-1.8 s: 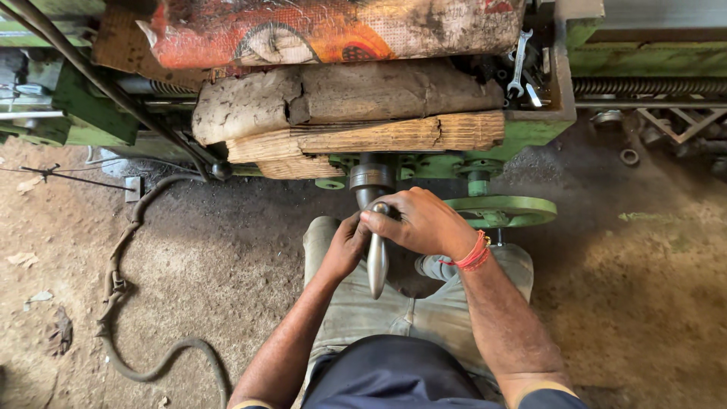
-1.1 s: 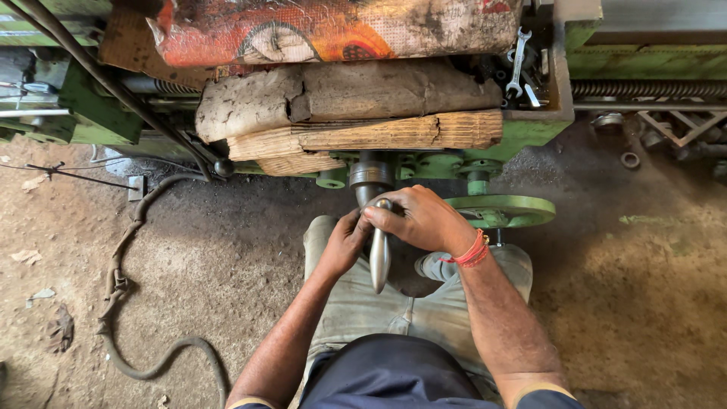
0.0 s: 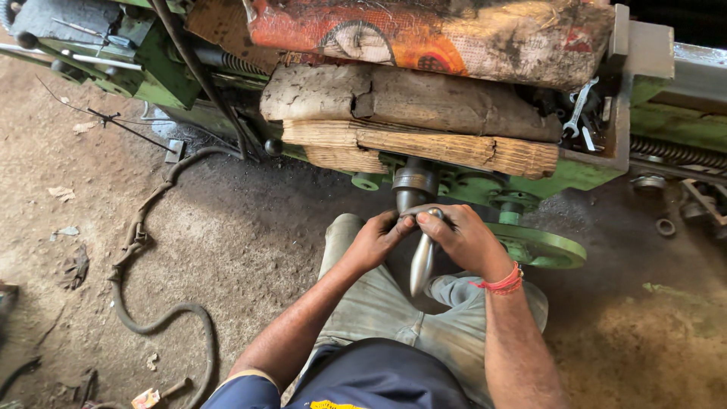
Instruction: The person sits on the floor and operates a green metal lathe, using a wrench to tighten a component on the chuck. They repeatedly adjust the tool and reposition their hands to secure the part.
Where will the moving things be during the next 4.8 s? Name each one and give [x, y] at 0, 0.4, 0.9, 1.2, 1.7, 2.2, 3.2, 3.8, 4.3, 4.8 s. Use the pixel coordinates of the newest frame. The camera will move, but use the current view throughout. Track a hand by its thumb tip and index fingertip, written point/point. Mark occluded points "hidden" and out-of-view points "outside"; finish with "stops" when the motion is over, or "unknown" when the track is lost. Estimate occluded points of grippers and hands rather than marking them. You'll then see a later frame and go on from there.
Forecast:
steel ball crank handle: [427, 243] [431, 242] [433, 242] [434, 242] [438, 242] [440, 238] [442, 236] [444, 234] [443, 238] [445, 240]
left hand: [411, 222]/[407, 224] [414, 222]/[402, 227] [415, 221]/[403, 224] [415, 221]/[402, 222] [417, 220]/[403, 221] [417, 219]/[402, 218] [419, 217]/[398, 217] stops
right hand: [424, 220]/[414, 218] [427, 219]/[415, 216] [431, 219]/[410, 214] [432, 218]/[411, 213] [435, 218]/[412, 215] [437, 216]/[412, 212] [443, 214]/[411, 211] [445, 214]/[412, 208] [432, 217]/[422, 216] [436, 217]/[426, 218]

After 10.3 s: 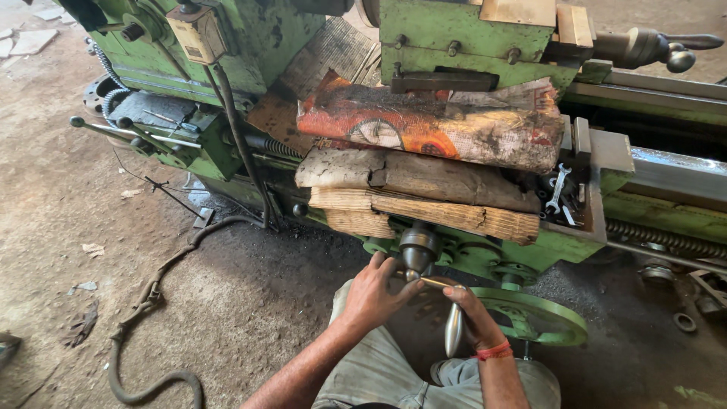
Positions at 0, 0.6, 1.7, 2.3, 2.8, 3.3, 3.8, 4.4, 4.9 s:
left hand: [420, 287]/[396, 275] [420, 286]/[399, 271] [419, 288]/[397, 262] [420, 287]/[398, 265] [420, 289]/[399, 270] [420, 288]/[399, 268] [420, 287]/[400, 267] [419, 284]/[399, 265] [417, 282]/[400, 260]

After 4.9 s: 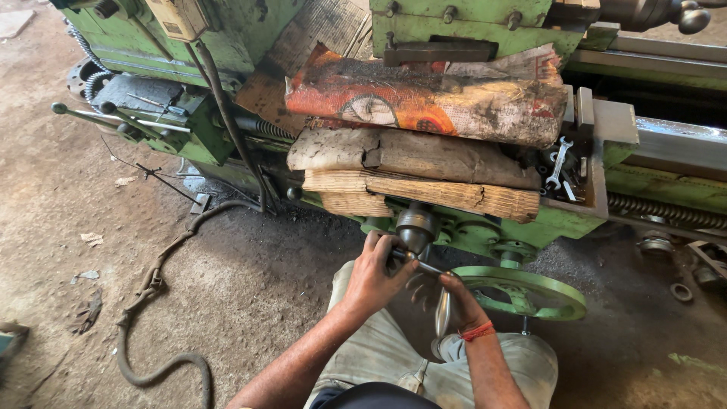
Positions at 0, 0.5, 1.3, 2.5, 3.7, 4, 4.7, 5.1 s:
steel ball crank handle: [445, 292] [443, 291] [440, 292] [433, 290] [428, 289] [427, 290] [421, 288] [417, 279]
left hand: [416, 265]/[399, 243] [415, 264]/[400, 243] [412, 262]/[401, 243] [412, 261]/[401, 243] [413, 261]/[402, 241] [414, 261]/[404, 241] [378, 242]/[396, 232] [374, 248]/[407, 246]
right hand: [445, 278]/[414, 267] [443, 278]/[413, 267] [440, 278]/[414, 276] [433, 276]/[411, 275] [428, 276]/[409, 277] [427, 277]/[407, 276] [426, 278]/[405, 281] [425, 277]/[412, 280]

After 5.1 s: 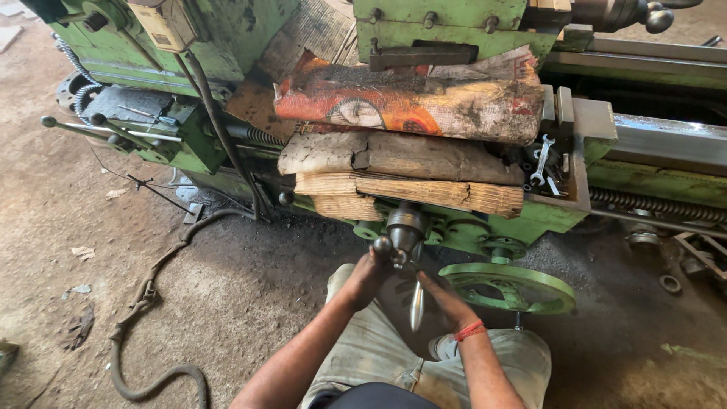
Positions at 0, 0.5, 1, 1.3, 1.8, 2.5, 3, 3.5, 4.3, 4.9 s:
steel ball crank handle: [413, 276] [413, 267] [401, 258] [403, 262] [400, 267] [399, 264] stops
left hand: [370, 247]/[402, 244] [381, 247]/[409, 260] [406, 250]/[425, 247] [407, 251]/[424, 247] [394, 251]/[421, 245] [394, 252]/[416, 245] [391, 250]/[413, 245] [390, 247]/[409, 239] [392, 247]/[411, 248] [394, 247]/[413, 253]
right hand: [421, 274]/[408, 277] [430, 276]/[439, 270] [372, 251]/[413, 232] [369, 253]/[406, 224] [375, 248]/[391, 240] [377, 247]/[394, 242] [378, 243]/[393, 238] [379, 241]/[392, 232] stops

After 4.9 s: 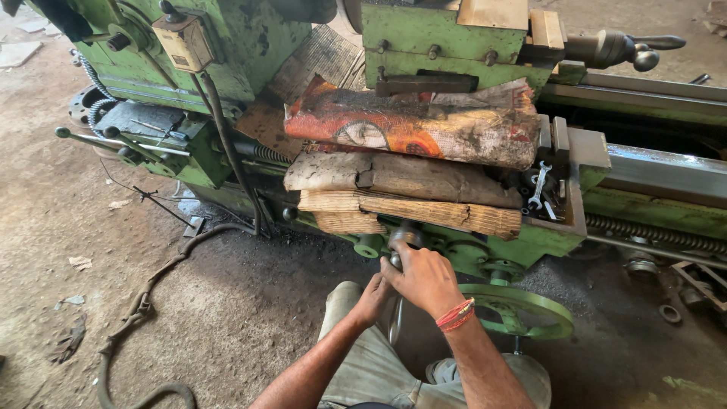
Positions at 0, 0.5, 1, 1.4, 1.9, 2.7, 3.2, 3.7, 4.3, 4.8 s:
right hand: [382, 261]/[393, 249] [383, 259]/[393, 248] [386, 260]/[395, 246] [388, 261]/[397, 247] [390, 260]/[398, 247] [393, 260]/[400, 247] [392, 263]/[400, 250] stops

